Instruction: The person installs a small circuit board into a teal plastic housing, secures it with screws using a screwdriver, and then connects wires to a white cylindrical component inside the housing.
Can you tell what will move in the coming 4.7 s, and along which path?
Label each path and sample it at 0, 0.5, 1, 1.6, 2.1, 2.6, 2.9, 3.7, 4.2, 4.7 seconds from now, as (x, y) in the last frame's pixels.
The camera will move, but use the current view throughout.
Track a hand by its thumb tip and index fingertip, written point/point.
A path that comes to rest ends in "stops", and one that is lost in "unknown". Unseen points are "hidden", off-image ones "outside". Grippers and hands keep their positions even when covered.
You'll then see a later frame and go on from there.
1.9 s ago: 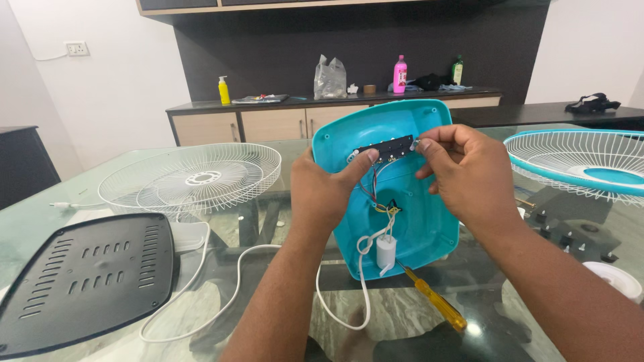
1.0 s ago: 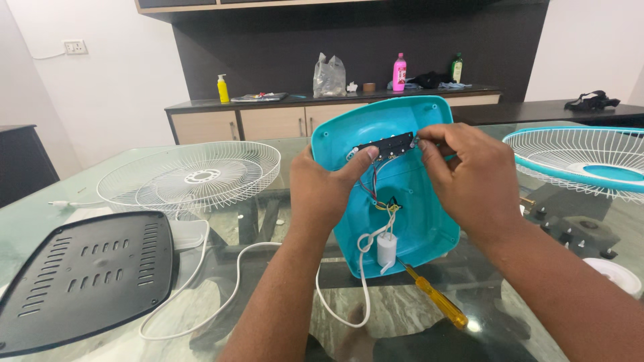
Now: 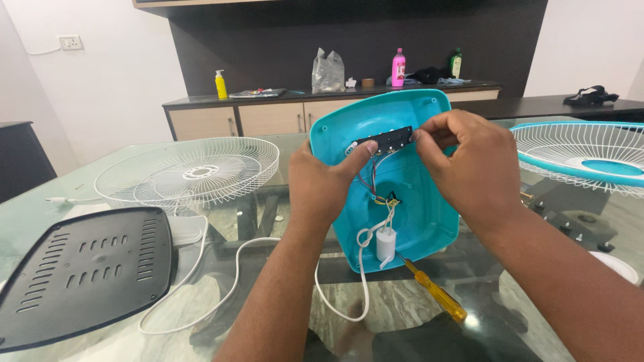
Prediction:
right hand: (417, 135)/(425, 133) (418, 137)/(421, 132) (418, 139)/(423, 132) (416, 133)/(428, 134) (415, 135)/(427, 138) (420, 139)/(422, 134) (417, 137)/(424, 135) (417, 130)/(425, 137) (416, 133)/(421, 132) (463, 136)/(473, 142)

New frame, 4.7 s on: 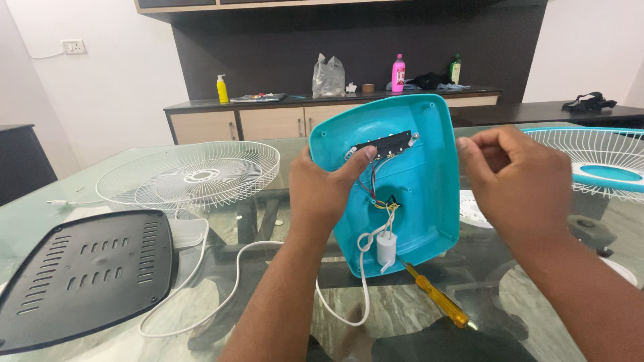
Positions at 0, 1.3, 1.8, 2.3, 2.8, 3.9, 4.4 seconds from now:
small metal screw: (415, 136) (427, 140) (430, 137) (428, 139) (428, 140) hidden hidden
left hand: (371, 153)/(352, 153) (338, 152)/(337, 149) (354, 158)/(318, 132) (356, 159)/(317, 131) (355, 158)/(324, 130) (355, 154)/(349, 143) (356, 154)/(347, 143)
right hand: (462, 141)/(472, 147) (558, 246)/(559, 246) (587, 210)/(587, 214) (543, 191)/(554, 188) (439, 199)/(444, 190) (370, 156)/(371, 150) (368, 157)/(370, 153)

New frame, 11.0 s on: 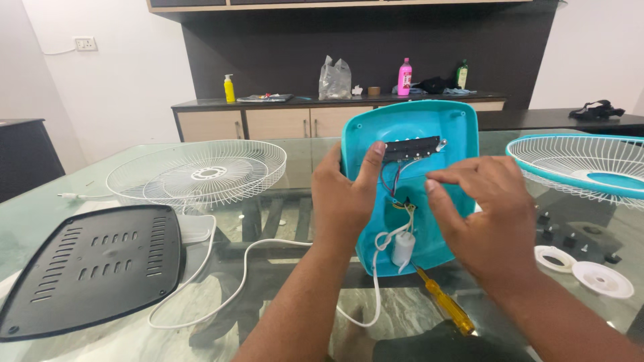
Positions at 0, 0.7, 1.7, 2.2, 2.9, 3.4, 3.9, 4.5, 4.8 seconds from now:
teal plastic fan base housing: (411, 186) (403, 185) (391, 185) (401, 183) (358, 160) (399, 184) (412, 184) stops
yellow screwdriver: (446, 302) (446, 302) (446, 302) (446, 302) (446, 302) (469, 297) (451, 166) (440, 162) (439, 159)
small metal screw: (444, 142) (435, 141) (421, 142) (438, 141) (365, 108) (434, 143) hidden hidden hidden
small metal screw: hidden hidden hidden hidden hidden (365, 149) (386, 144) stops
left hand: (379, 145)/(367, 157) (370, 149)/(366, 152) (350, 148)/(348, 156) (369, 146)/(358, 160) (306, 139)/(312, 145) (353, 150)/(354, 162) (375, 151)/(370, 159) stops
right hand: (432, 188)/(435, 179) (579, 219)/(578, 217) (560, 218)/(561, 219) (620, 214)/(623, 224) (515, 267)/(519, 260) (462, 306)/(470, 302) (439, 175)/(444, 152) (430, 170)/(434, 154) (428, 169)/(429, 146)

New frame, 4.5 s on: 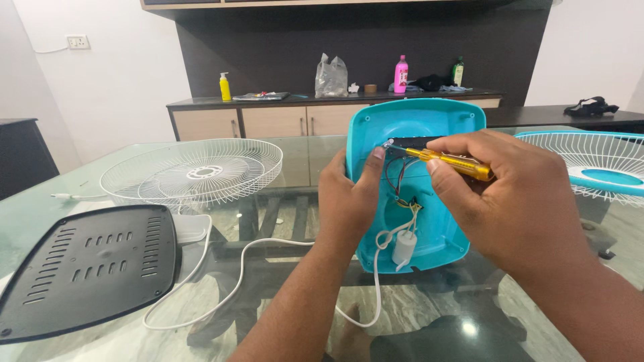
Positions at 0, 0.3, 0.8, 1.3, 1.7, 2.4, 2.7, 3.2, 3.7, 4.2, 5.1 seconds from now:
yellow screwdriver: (445, 160) (445, 157) (439, 155) (434, 153) (434, 152) (438, 148) (435, 144) (436, 141) stops
right hand: (435, 168)/(439, 152) (433, 167)/(433, 144) (430, 169)/(431, 146) (427, 157)/(433, 154) (418, 149)/(439, 151) (428, 149)/(448, 152) (426, 153)/(444, 134) (432, 155)/(448, 131) (428, 147)/(447, 128) (428, 145)/(452, 136) (435, 153)/(448, 132)

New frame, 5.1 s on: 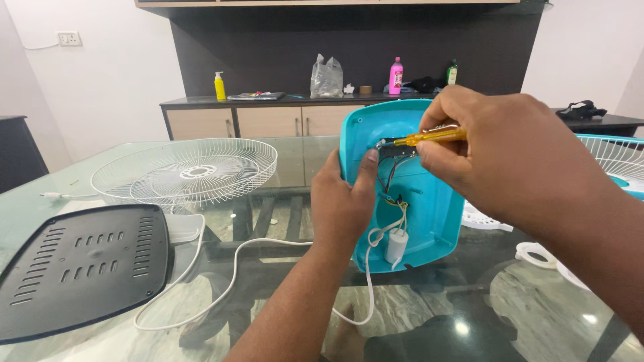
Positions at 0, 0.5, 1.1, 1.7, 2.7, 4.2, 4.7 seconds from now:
yellow screwdriver: (428, 138) (429, 144) (436, 148) (432, 145) (432, 150) (428, 149) (423, 150)
left hand: (374, 150)/(366, 159) (374, 155)/(365, 157) (377, 153)/(366, 157) (375, 154)/(366, 158) (377, 154)/(363, 160) (390, 158)/(360, 166) (390, 161)/(363, 164)
right hand: (428, 153)/(441, 132) (417, 144)/(444, 154) (423, 152)/(442, 160) (428, 157)/(438, 141) (423, 166)/(431, 148) (426, 162)/(433, 145) (430, 150)/(449, 181)

